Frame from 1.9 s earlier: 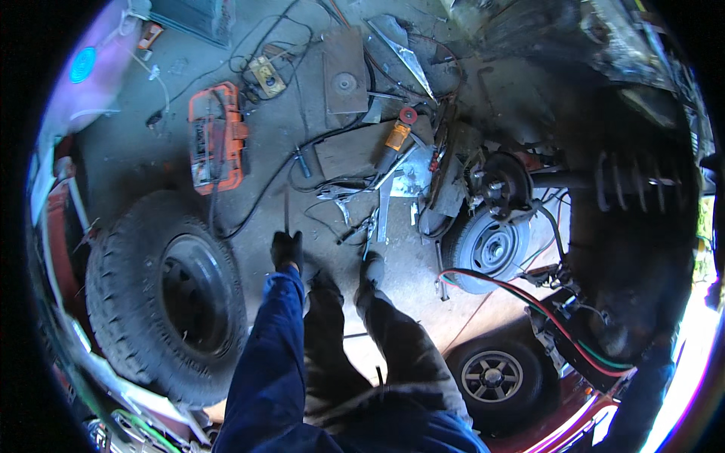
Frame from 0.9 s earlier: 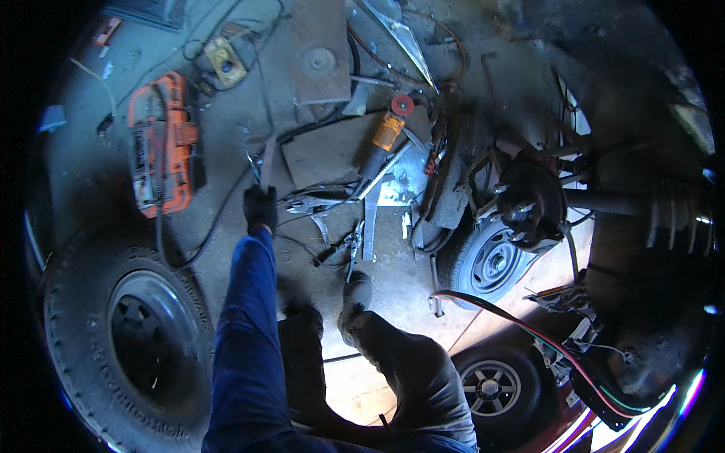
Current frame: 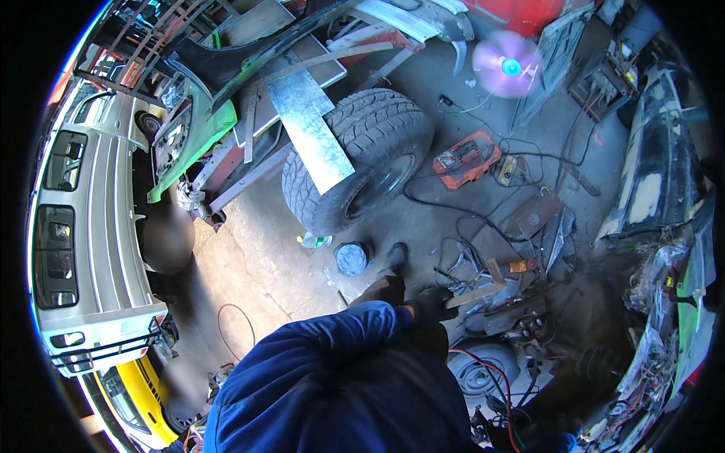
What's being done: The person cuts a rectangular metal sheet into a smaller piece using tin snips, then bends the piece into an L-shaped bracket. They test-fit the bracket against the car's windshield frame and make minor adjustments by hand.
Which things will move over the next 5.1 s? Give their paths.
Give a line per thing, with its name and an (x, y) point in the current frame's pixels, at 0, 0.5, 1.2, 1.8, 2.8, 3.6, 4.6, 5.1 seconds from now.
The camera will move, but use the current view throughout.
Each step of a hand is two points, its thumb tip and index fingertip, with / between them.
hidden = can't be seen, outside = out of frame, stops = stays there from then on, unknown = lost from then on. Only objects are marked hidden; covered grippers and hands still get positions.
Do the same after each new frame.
steel try square: (478, 293) (473, 262) (373, 212) (408, 199) (361, 183) (351, 180) (362, 205) (352, 182)
blue-handled scriber: hidden hidden (341, 196) (304, 180) (298, 162) (319, 129) (332, 137) (334, 143)
left hand: (456, 312)/(450, 305) (446, 290)/(443, 279) (359, 230)/(361, 222) (315, 226)/(323, 196) (323, 184)/(320, 188) (329, 156)/(331, 145) (326, 169)/(333, 151) (323, 164)/(333, 148)
right hand: (607, 392)/(622, 390) (464, 300)/(469, 282) (377, 215)/(379, 188) (407, 216)/(412, 209) (365, 187)/(370, 189) (356, 177)/(364, 181) (357, 208)/(361, 203) (356, 191)/(358, 191)

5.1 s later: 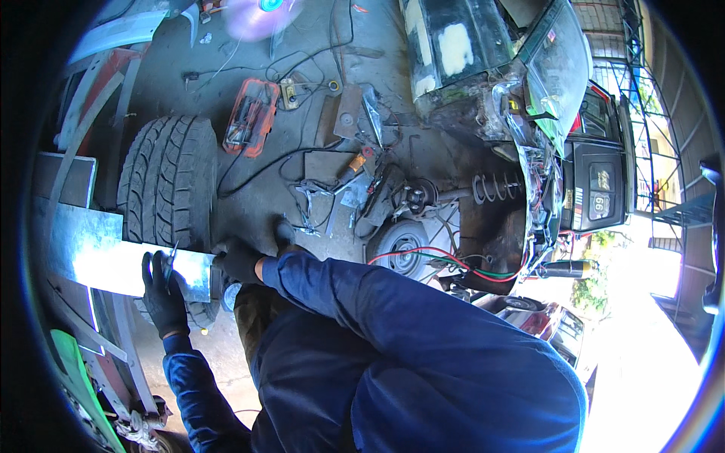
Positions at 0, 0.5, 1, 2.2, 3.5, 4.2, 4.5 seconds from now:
steel try square: (202, 259) (335, 154) (499, 117) (506, 98) (395, 120) (193, 263) (180, 269)
blue-handled scriber: (170, 265) (165, 285) (209, 260) (214, 270) (257, 274) (225, 292) (217, 286)
left hand: (165, 277)/(156, 253) (163, 293)/(149, 280) (220, 270)/(202, 257) (230, 279)/(210, 267) (274, 277)/(263, 274) (238, 310)/(237, 292) (227, 304)/(227, 289)
right hand: (215, 263)/(212, 259) (357, 177)/(349, 175) (499, 129)/(495, 125) (509, 110)/(503, 109) (406, 144)/(401, 132) (221, 262)/(222, 263) (216, 273)/(209, 260)

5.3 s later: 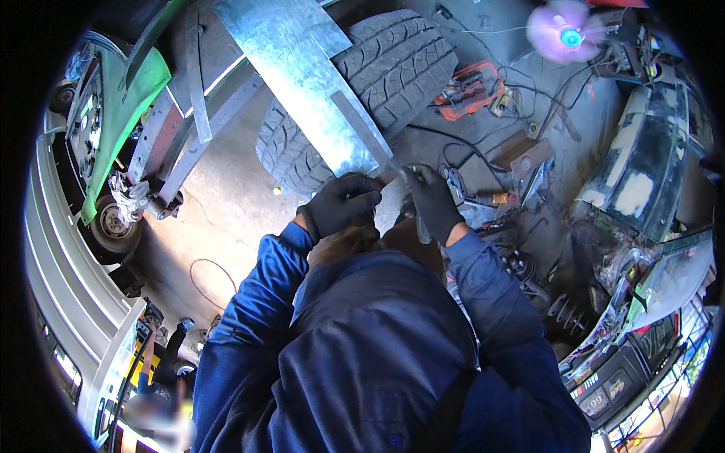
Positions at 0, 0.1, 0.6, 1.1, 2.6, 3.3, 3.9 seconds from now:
steel try square: (366, 137) (366, 137) (359, 136) (367, 142) (371, 150) stops
blue-handled scriber: (417, 215) (410, 216) (400, 205) (398, 201) (391, 203) (393, 199) (394, 198)
left hand: (377, 199)/(377, 193) (376, 199)/(378, 193) (370, 196)/(361, 191) (340, 137)/(337, 111) (351, 130)/(342, 102) stops
right hand: (406, 168)/(401, 175) (396, 172)/(389, 180) (392, 164)/(384, 167) (389, 163)/(380, 166) stops

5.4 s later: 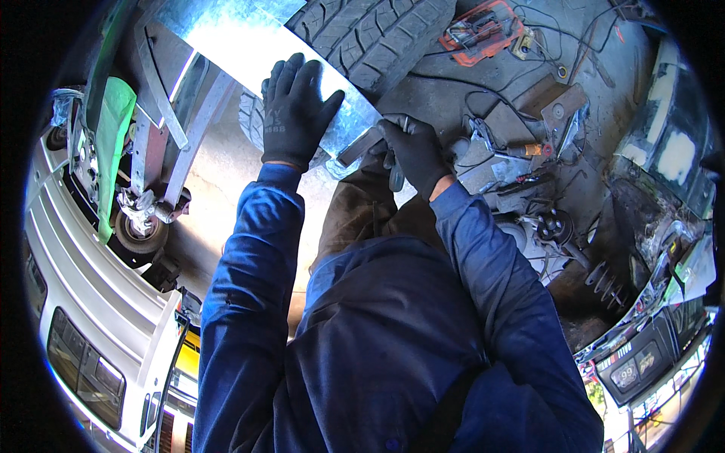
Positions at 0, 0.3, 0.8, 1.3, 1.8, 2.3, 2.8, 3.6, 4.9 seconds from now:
steel try square: (362, 113) (361, 112) (362, 117) (364, 122) (363, 125) (379, 111) (340, 26) (331, 30) (371, 113)
blue-handled scriber: (399, 166) (398, 166) (398, 166) (403, 168) (435, 224) (367, 177) (344, 140) (308, 81) (367, 145)
left hand: (339, 96)/(317, 65) (338, 94)/(318, 65) (350, 87)/(320, 65) (360, 93)/(332, 63) (356, 90)/(333, 63) (358, 64)/(348, 43) (378, 55)/(368, 23) (355, 68)/(360, 32) (363, 82)/(358, 26)
right hand: (383, 125)/(374, 128) (382, 125)/(374, 128) (385, 123)/(376, 126) (389, 121)/(383, 120) (426, 198)/(416, 200) (366, 207)/(366, 164) (303, 185)/(308, 163) (296, 175)/(302, 153) (356, 163)/(373, 138)

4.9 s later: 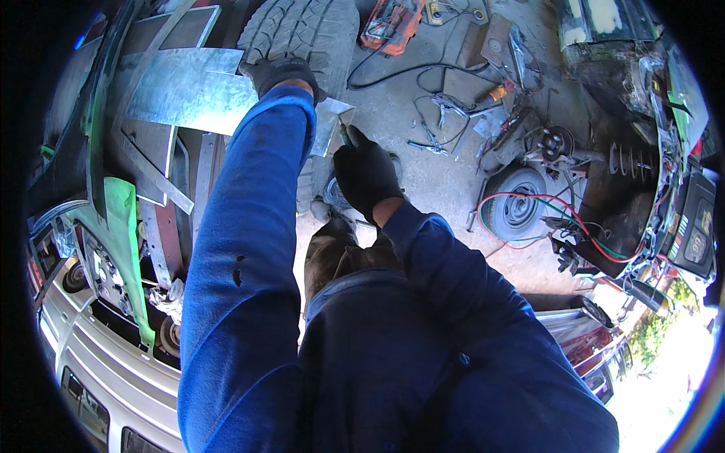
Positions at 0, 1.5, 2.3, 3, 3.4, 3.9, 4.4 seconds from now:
steel try square: (338, 116) (266, 74) (353, 125) (266, 85) stops
blue-handled scriber: (344, 134) hidden (355, 136) (298, 45) (274, 55) (267, 63) (263, 64)
left hand: (317, 94)/(291, 56) (321, 64)/(304, 47) (322, 72)/(304, 53) (310, 91)/(296, 88) (309, 98)/(282, 94) (310, 97)/(289, 95) (306, 92)/(291, 96)
right hand: (342, 150)/(347, 128) (293, 156)/(293, 140) (354, 148)/(358, 135) (321, 37)/(309, 30) (285, 36)/(273, 41) (274, 41)/(265, 44) (272, 43)/(269, 38)

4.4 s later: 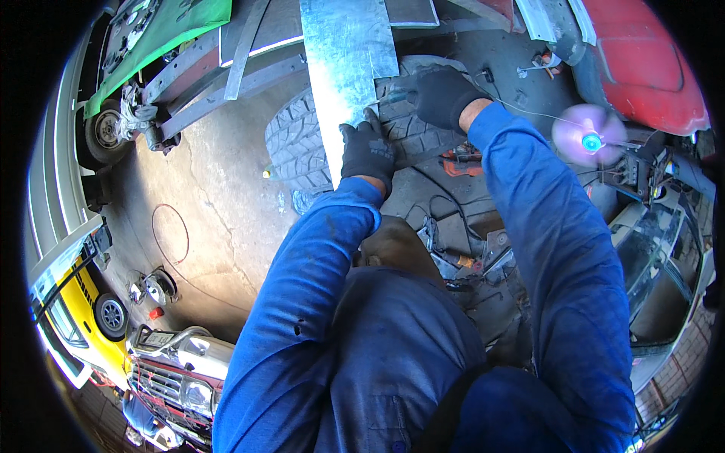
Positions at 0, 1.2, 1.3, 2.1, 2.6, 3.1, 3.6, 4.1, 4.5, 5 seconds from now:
steel try square: (373, 104) (349, 166) (345, 157) (360, 163) (370, 167) (470, 187) (531, 274) (523, 340) (521, 355) (504, 325)
blue-handled scriber: (394, 97) (463, 281) (457, 294) (449, 346) (493, 365) (526, 406) (552, 401) hidden hidden hidden
left hand: (383, 145)/(373, 130) (373, 142)/(364, 101) (370, 136)/(364, 102) (364, 102)/(364, 86) (392, 134)/(414, 105) (472, 184)/(491, 175) (518, 283)/(518, 281) (522, 338)/(525, 339) (523, 333)/(523, 329) (500, 309)/(497, 310)
right hand: (418, 99)/(420, 89) (452, 293)/(464, 285) (447, 306)/(457, 300) (437, 355)/(450, 351) (482, 372)/(493, 368) (520, 408)/(523, 409) (554, 397)/(555, 401) (523, 376)/(530, 364) (508, 378)/(519, 373) (485, 361)/(499, 353)

